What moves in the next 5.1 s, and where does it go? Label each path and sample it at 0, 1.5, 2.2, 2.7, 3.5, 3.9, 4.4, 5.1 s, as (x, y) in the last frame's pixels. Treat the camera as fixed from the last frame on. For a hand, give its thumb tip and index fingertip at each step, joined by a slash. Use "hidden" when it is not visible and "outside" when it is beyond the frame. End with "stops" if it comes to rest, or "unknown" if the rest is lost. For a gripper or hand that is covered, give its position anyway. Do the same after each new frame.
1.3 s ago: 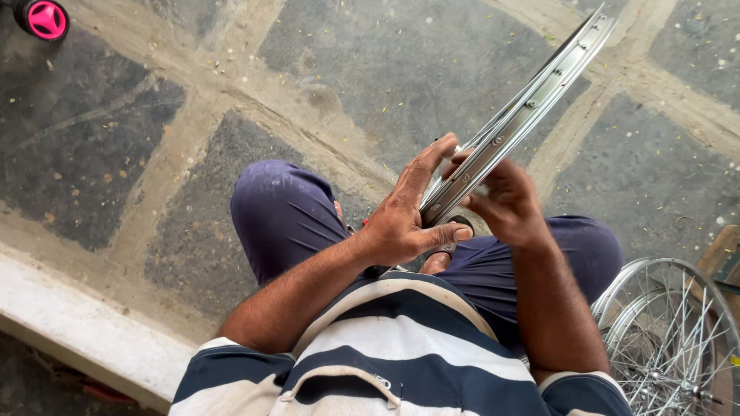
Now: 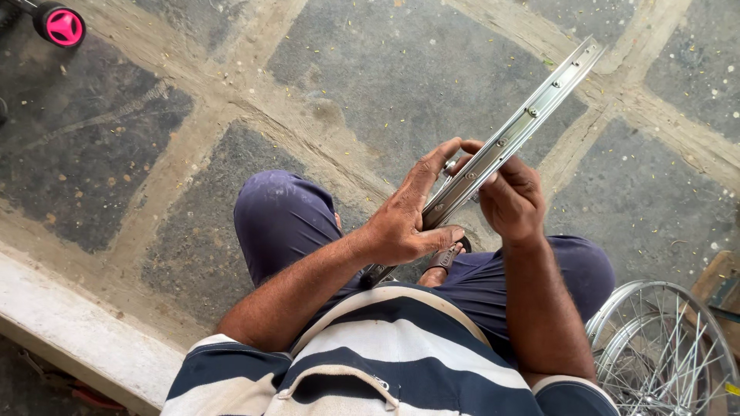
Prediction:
silver spoked bicycle wheel: (491, 156) (502, 166) (496, 166) (497, 164) (490, 164) (500, 165) (488, 171) (500, 173)
left hand: (457, 233)/(451, 143) (474, 247)/(455, 147) (468, 243)/(447, 148) (473, 243)/(454, 145) (468, 225)/(462, 138) (485, 232)/(474, 141) (485, 229)/(463, 138) (482, 241)/(464, 151)
right hand: (489, 178)/(475, 152) (477, 177)/(503, 167) (483, 209)/(466, 187) (470, 194)/(485, 174) (497, 176)/(475, 162) (476, 186)/(501, 192) (467, 183)/(477, 163) (486, 212)/(469, 177)

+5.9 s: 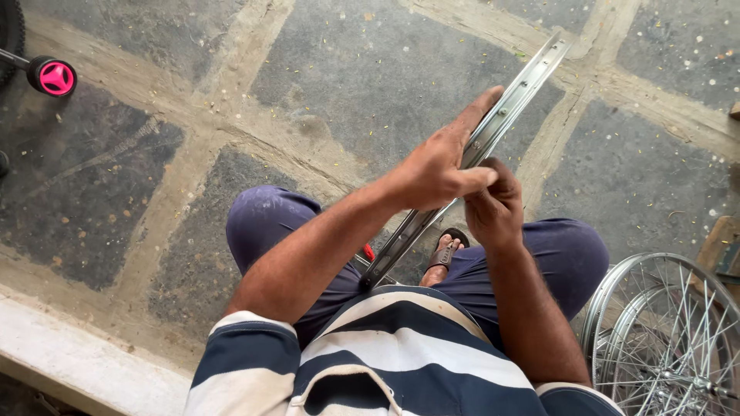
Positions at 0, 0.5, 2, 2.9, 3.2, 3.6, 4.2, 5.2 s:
left hand: (492, 175)/(494, 80) (444, 241)/(443, 158) (446, 247)/(441, 176) (445, 223)/(452, 140) (440, 242)/(440, 159) (441, 242)/(428, 157) (446, 245)/(427, 162) (448, 247)/(420, 160)
right hand: (477, 188)/(477, 189) (480, 185)/(466, 173) (431, 198)/(436, 183) (478, 215)/(479, 202) (469, 195)/(456, 178) (467, 197)/(459, 178) (461, 214)/(456, 198) (442, 204)/(431, 183)

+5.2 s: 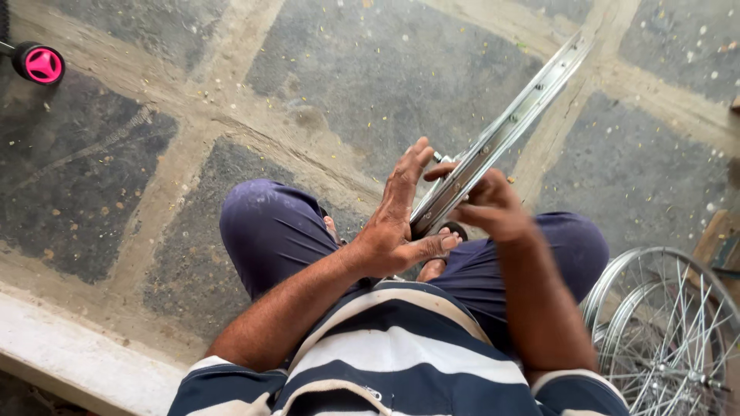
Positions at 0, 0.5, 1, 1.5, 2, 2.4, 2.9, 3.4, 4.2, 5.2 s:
left hand: (454, 243)/(426, 152) (452, 247)/(424, 156) (453, 243)/(425, 154) (452, 239)/(426, 153) (452, 244)/(430, 157) (452, 245)/(427, 157) (453, 247)/(430, 159) (451, 247)/(427, 158) (450, 246)/(429, 163) (454, 233)/(451, 146)
right hand: (448, 197)/(436, 174) (444, 188)/(475, 188) (443, 193)/(466, 169) (472, 187)/(456, 167) (436, 180)/(471, 190) (475, 194)/(457, 172) (456, 192)/(462, 179) (473, 200)/(460, 172) (437, 191)/(461, 172) (472, 171)/(454, 160)

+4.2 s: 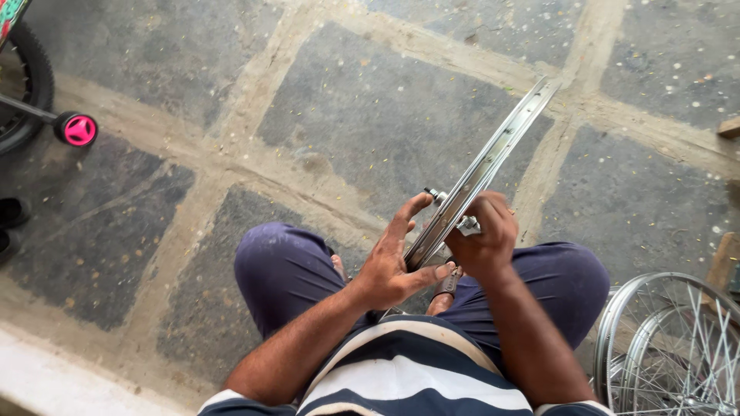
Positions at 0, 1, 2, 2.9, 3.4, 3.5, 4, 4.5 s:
silver spoked bicycle wheel: (462, 199) (467, 195) (471, 202) (480, 194) (474, 197) (475, 194) stops
left hand: (445, 270)/(422, 193) (447, 257)/(439, 176) (465, 266)/(435, 177) (468, 267)/(442, 179) (458, 260)/(429, 177) (460, 265)/(434, 179) (458, 263)/(430, 178) (453, 262)/(425, 178)
right hand: (433, 219)/(454, 199) (464, 198)/(446, 189) (459, 227)/(448, 196) (462, 225)/(455, 196) (457, 210)/(457, 197) (462, 205)/(449, 190) (475, 202)/(447, 187) (446, 215)/(461, 197)

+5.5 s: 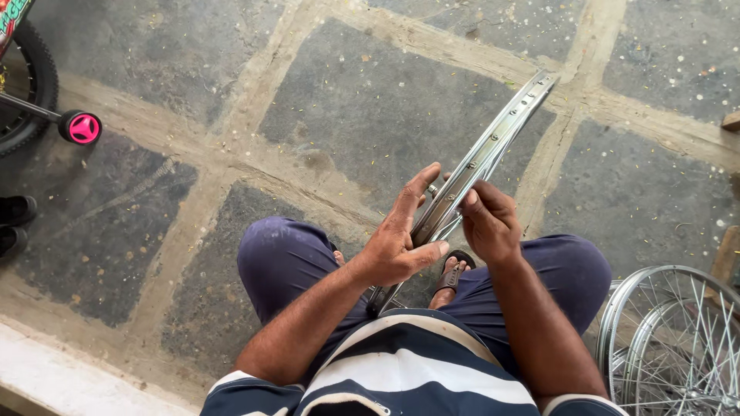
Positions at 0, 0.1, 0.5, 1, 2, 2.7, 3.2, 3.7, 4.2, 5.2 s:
left hand: (443, 246)/(433, 169) (443, 247)/(430, 167) (451, 247)/(431, 167) (454, 252)/(433, 170) (452, 256)/(433, 175) (451, 257)/(434, 176) (451, 256)/(432, 176) (451, 257)/(431, 177) (480, 199)/(477, 112) (445, 256)/(439, 173)
right hand: (469, 198)/(454, 187) (470, 202)/(453, 179) (437, 196)/(470, 205) (480, 217)/(473, 201) (472, 212)/(458, 188) (470, 217)/(458, 196) (442, 209)/(471, 207) (443, 217)/(453, 193) (466, 203)/(465, 210) (454, 204)/(467, 194)

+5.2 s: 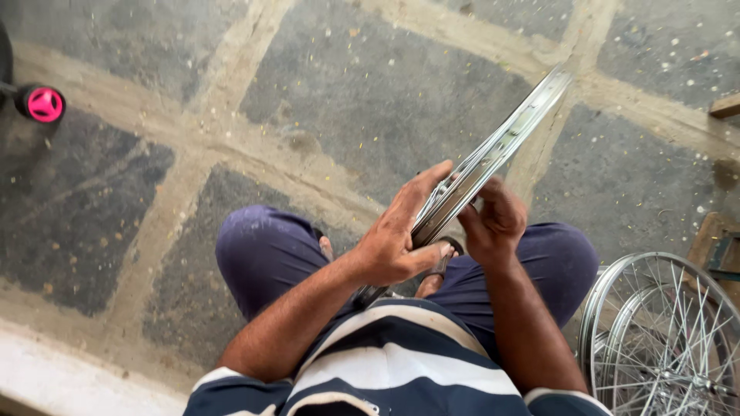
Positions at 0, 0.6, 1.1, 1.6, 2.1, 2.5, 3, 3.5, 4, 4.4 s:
silver spoked bicycle wheel: (468, 187) (487, 180) (489, 179) (489, 174) (476, 152) (445, 163) (475, 141) (446, 155) (448, 156) (442, 137)
left hand: (444, 252)/(441, 166) (423, 268)/(434, 208) (417, 275)/(427, 219) (423, 266)/(432, 212) (482, 217)/(471, 149) (419, 146)/(407, 151) (413, 140)/(415, 139) (407, 139)/(406, 160) (406, 141)/(406, 160) (487, 194)/(461, 120)
right hand: (453, 199)/(467, 188) (505, 187)/(505, 171) (479, 189)/(494, 159) (508, 177)/(505, 171) (516, 130)/(513, 141) (458, 165)/(454, 164) (486, 139)/(471, 151) (462, 147)/(454, 159) (459, 146)/(449, 164) (450, 151)/(431, 149)

